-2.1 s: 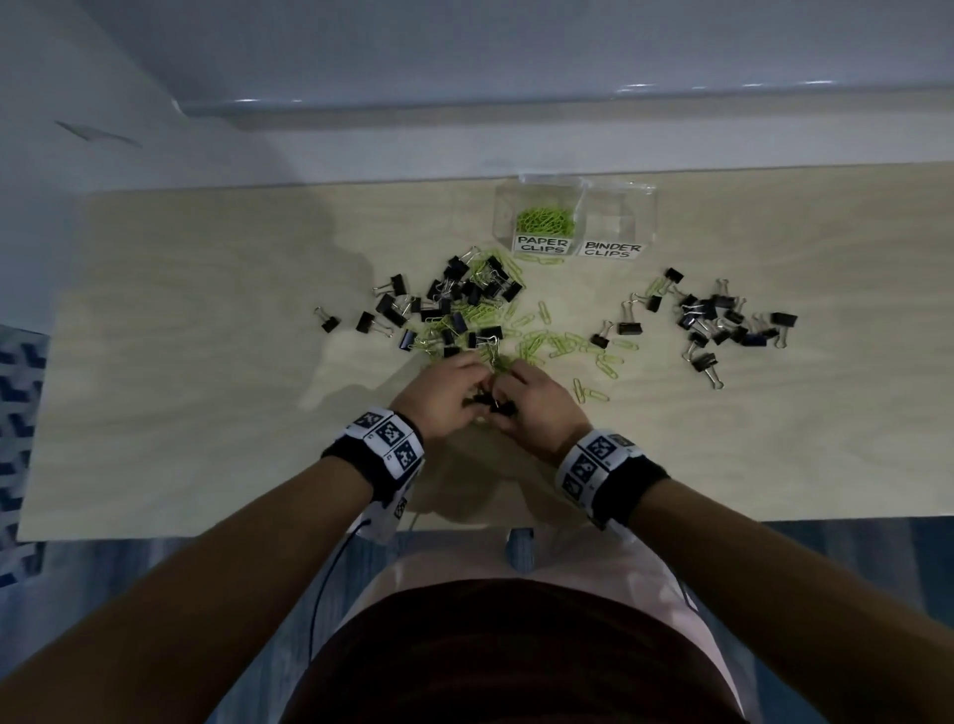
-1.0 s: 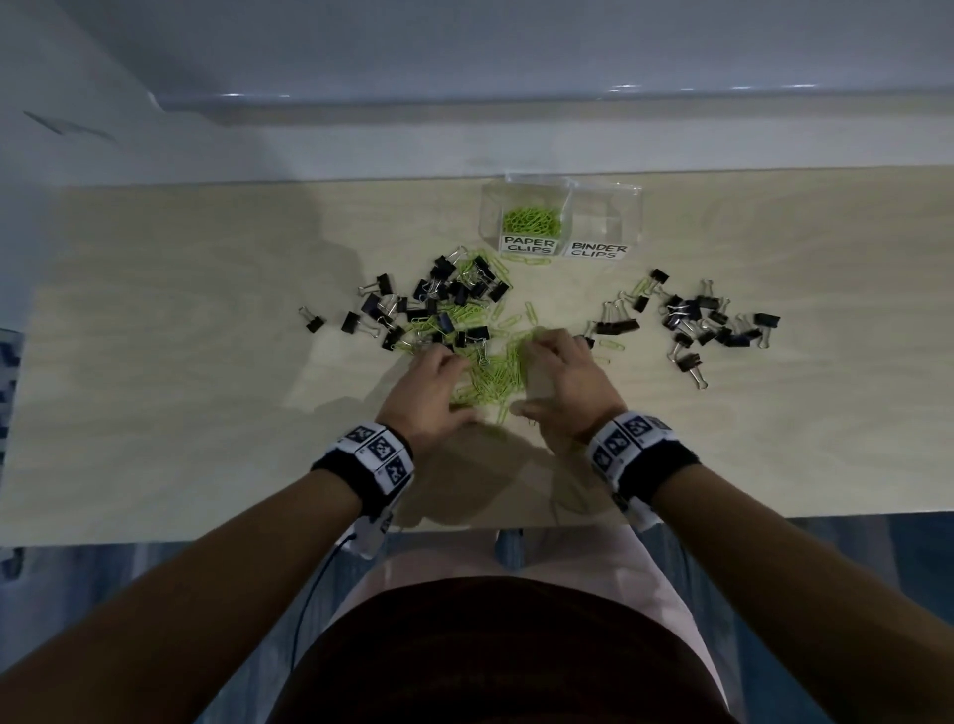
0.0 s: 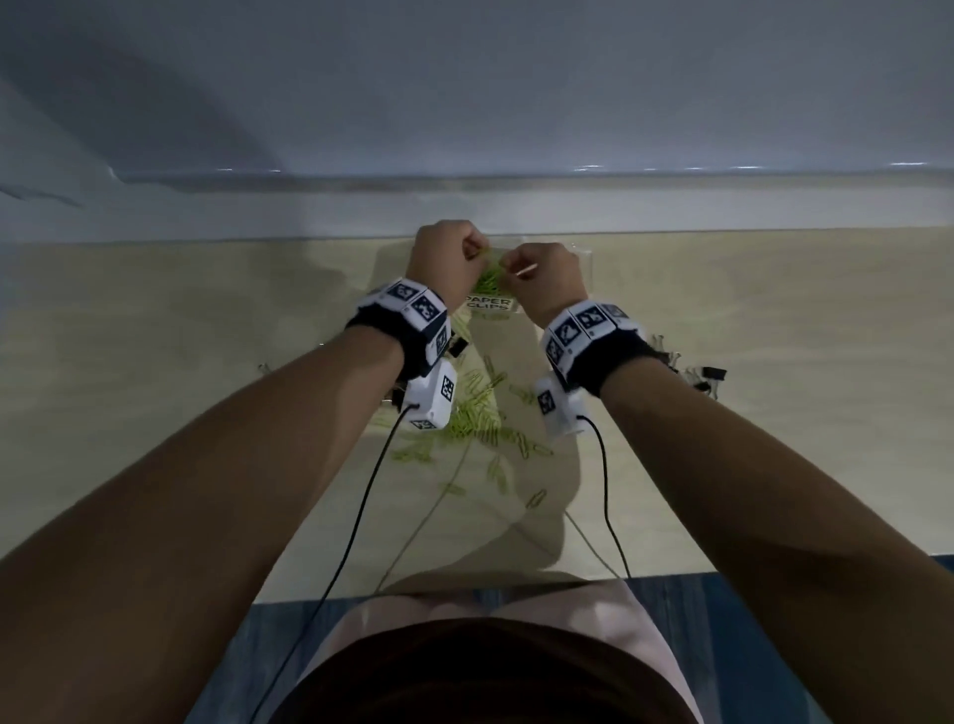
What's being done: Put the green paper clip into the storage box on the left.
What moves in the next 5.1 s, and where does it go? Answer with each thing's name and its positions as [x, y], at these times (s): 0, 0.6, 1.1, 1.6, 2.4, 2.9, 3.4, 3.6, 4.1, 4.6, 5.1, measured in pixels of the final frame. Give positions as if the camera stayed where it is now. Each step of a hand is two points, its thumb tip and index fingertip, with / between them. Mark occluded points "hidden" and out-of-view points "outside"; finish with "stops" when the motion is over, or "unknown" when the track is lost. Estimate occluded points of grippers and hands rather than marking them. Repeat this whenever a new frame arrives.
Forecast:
bunch of green paper clips: [474, 418] [513, 435] [470, 425] [473, 425] [487, 271] hidden hidden hidden hidden hidden hidden
black binder clip: hidden hidden hidden hidden hidden [447, 380] [447, 380] [447, 380] [447, 380] [447, 380] [465, 367]
left hand: [485, 257]/[486, 249] [500, 436]/[500, 399] [463, 373]/[490, 342] [458, 432]/[469, 401] [478, 272]/[474, 269] [414, 446]/[408, 433] [441, 455]/[425, 427] [425, 440]/[425, 430] [477, 305]/[473, 305] [432, 365]/[436, 364] [440, 403]/[433, 393]
right hand: [500, 275]/[499, 272] [600, 363]/[582, 338] [509, 432]/[484, 413] [488, 445]/[478, 399] [509, 261]/[499, 256] [525, 448]/[528, 418] [491, 448]/[492, 414] [498, 430]/[498, 425] [512, 299]/[509, 299] [481, 343]/[465, 348] [458, 377]/[457, 373]

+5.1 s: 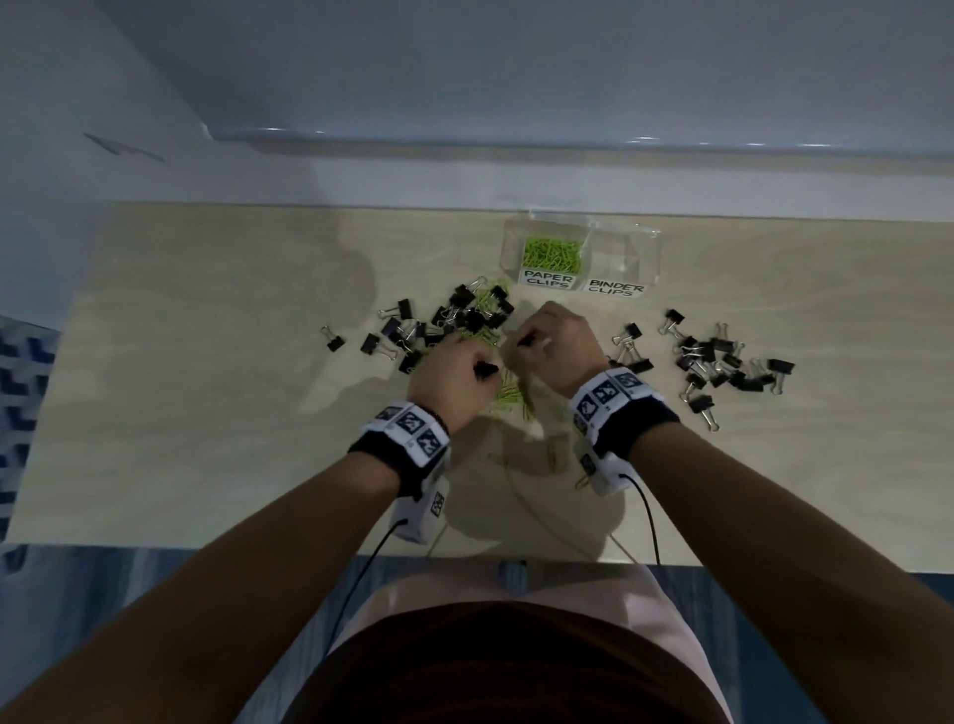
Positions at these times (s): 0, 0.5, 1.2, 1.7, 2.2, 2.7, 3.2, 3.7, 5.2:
bunch of green paper clips: hidden [492, 392] [492, 392] [492, 392] [530, 394] [538, 390] [510, 388] [521, 368] [518, 378]
black binder clip: [484, 369] [449, 369] [436, 374] hidden hidden hidden hidden hidden hidden
left hand: [499, 374]/[492, 365] [455, 373]/[452, 354] [430, 380]/[428, 374] [475, 409]/[481, 381] [513, 420]/[497, 403] [494, 446]/[520, 421] [506, 409]/[498, 357] [514, 358]/[513, 350] [507, 383]/[502, 361]
right hand: [518, 351]/[517, 347] [507, 363]/[507, 361] [573, 352]/[573, 348] [566, 451]/[566, 417] [620, 468]/[633, 449] [584, 483]/[594, 442] [518, 421]/[524, 358] [567, 361]/[561, 354] [533, 390]/[515, 366]

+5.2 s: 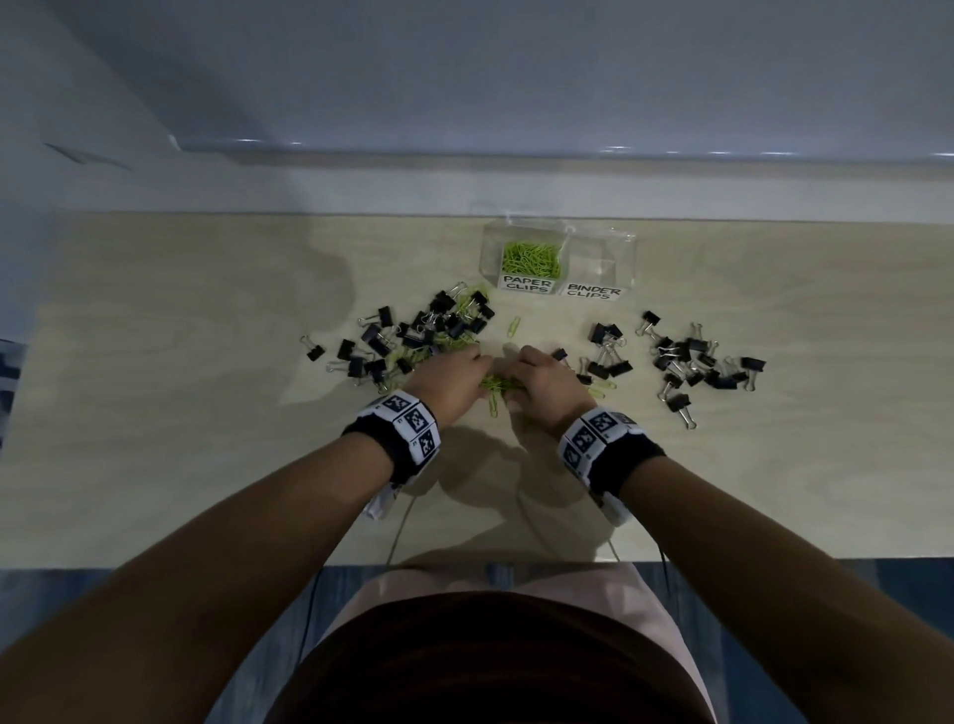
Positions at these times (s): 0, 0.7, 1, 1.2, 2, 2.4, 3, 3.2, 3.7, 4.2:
bunch of green paper clips: [499, 385] [541, 253] hidden hidden hidden hidden hidden hidden hidden hidden
bunch of green paper clips: hidden [508, 392] [508, 392] [508, 392] [496, 397] [504, 393] [541, 250] [549, 247] hidden hidden
bunch of green paper clips: hidden hidden hidden hidden hidden hidden [506, 384] [506, 384] [521, 397] [485, 398]
left hand: [490, 388]/[484, 366] [524, 250]/[519, 258] [509, 291]/[517, 265] [482, 367]/[488, 344] [487, 397]/[490, 369] [478, 382]/[486, 376] [527, 234]/[526, 237] [529, 236]/[534, 232] [497, 405]/[518, 371] [474, 431]/[476, 359]
right hand: [515, 394]/[497, 370] [557, 243]/[551, 239] [564, 283]/[550, 279] [543, 352]/[516, 327] [526, 421]/[530, 398] [521, 408]/[521, 408] [545, 285]/[548, 277] [563, 239]/[553, 235] [612, 414]/[601, 401] [503, 430]/[511, 380]

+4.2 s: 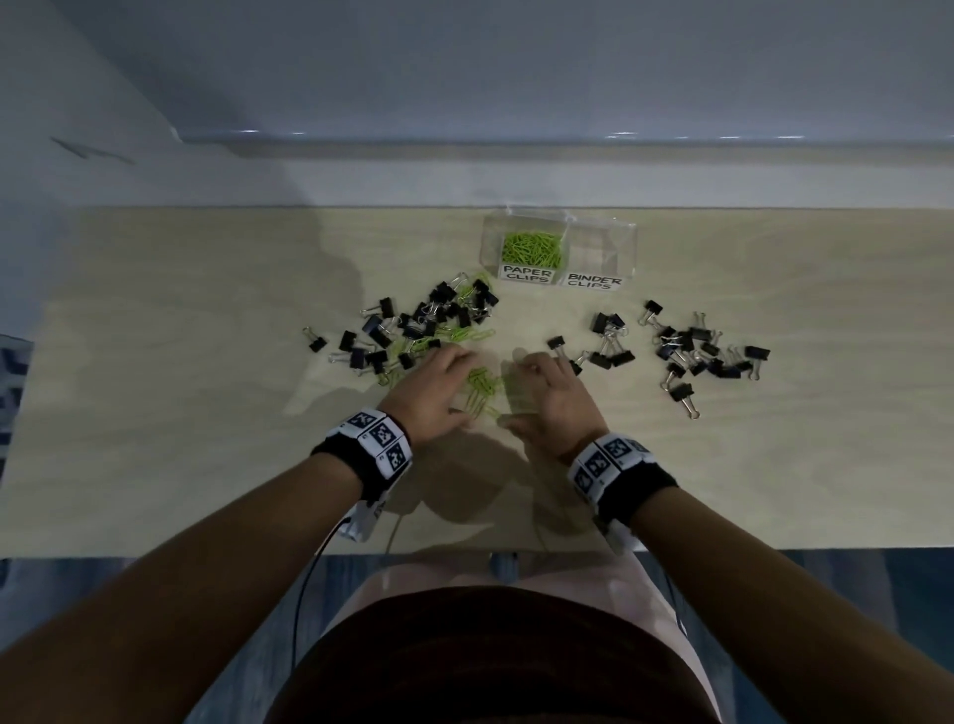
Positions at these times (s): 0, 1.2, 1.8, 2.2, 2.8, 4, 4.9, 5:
bunch of green paper clips: [486, 388] [533, 245] hidden hidden hidden hidden hidden hidden
black binder clip: hidden hidden hidden hidden hidden hidden [480, 300] [515, 288]
left hand: [476, 421]/[478, 350] [521, 271]/[516, 268] [472, 398]/[473, 366] [507, 369]/[503, 359] [495, 389]/[509, 374] [458, 279]/[460, 268] [439, 310]/[434, 303] [447, 318]/[443, 292]
right hand: [504, 420]/[512, 370] [564, 249]/[554, 249] [546, 357]/[520, 340] [544, 398]/[536, 384] [552, 402]/[540, 393] [529, 262]/[516, 264] [536, 304]/[536, 302] [569, 306]/[572, 305]

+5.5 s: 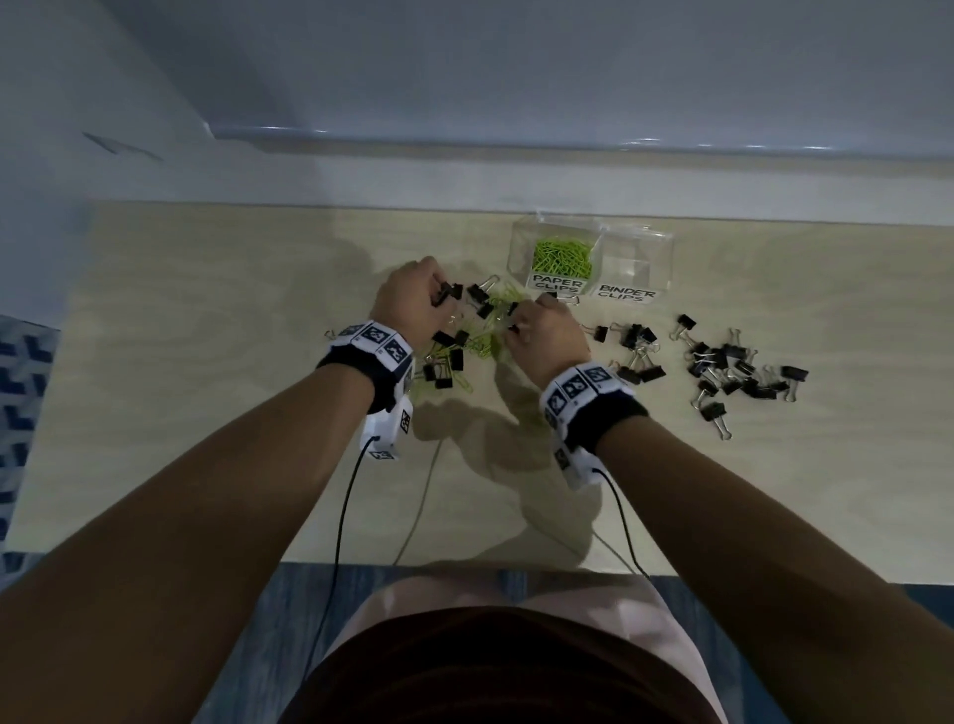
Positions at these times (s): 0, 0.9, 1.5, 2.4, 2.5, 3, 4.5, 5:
black binder clip: [456, 358] [456, 358] [456, 358] [456, 358] [456, 358] [458, 362] [492, 359] [509, 324]
black binder clip: hidden hidden hidden [430, 374] [430, 374] [430, 378] [405, 377] [377, 357]
left hand: [453, 299]/[444, 285] [450, 298]/[452, 281] [516, 384]/[529, 356] [437, 335]/[442, 332] [436, 323]/[438, 318] [424, 379]/[430, 365] [406, 386]/[409, 363] [369, 360]/[372, 343]
right hand: [509, 329]/[513, 322] [533, 316]/[523, 314] [546, 334]/[534, 327] [505, 300]/[492, 298] [488, 320]/[480, 316] [457, 373]/[451, 363] [487, 373]/[479, 372] [427, 413]/[405, 396]

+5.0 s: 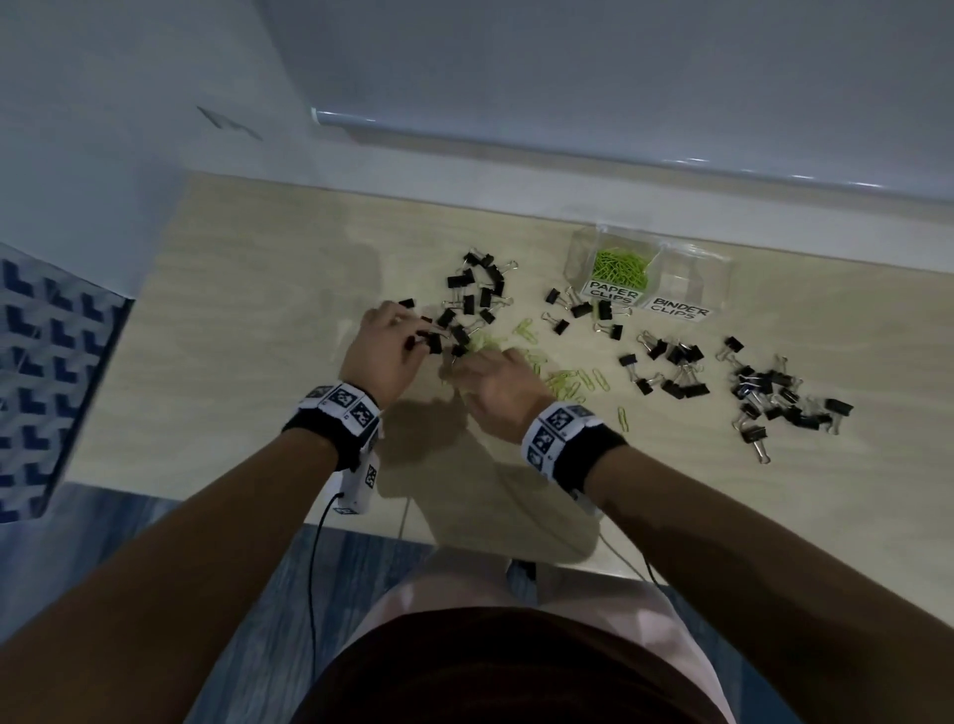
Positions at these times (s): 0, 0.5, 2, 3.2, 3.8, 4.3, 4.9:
bunch of green paper clips: [549, 376] [549, 376] hidden [600, 392] [651, 257] hidden hidden
left hand: [425, 343]/[429, 328] [422, 359]/[431, 352] [452, 350]/[459, 338] [565, 395]/[560, 391] [631, 251]/[624, 252] [499, 345]/[498, 345] [380, 355]/[424, 336]
right hand: [475, 400]/[455, 382] [518, 432]/[502, 424] [544, 397]/[526, 377] [622, 403]/[614, 400] [649, 250]/[646, 249] [570, 352]/[551, 353] [430, 419]/[416, 401]

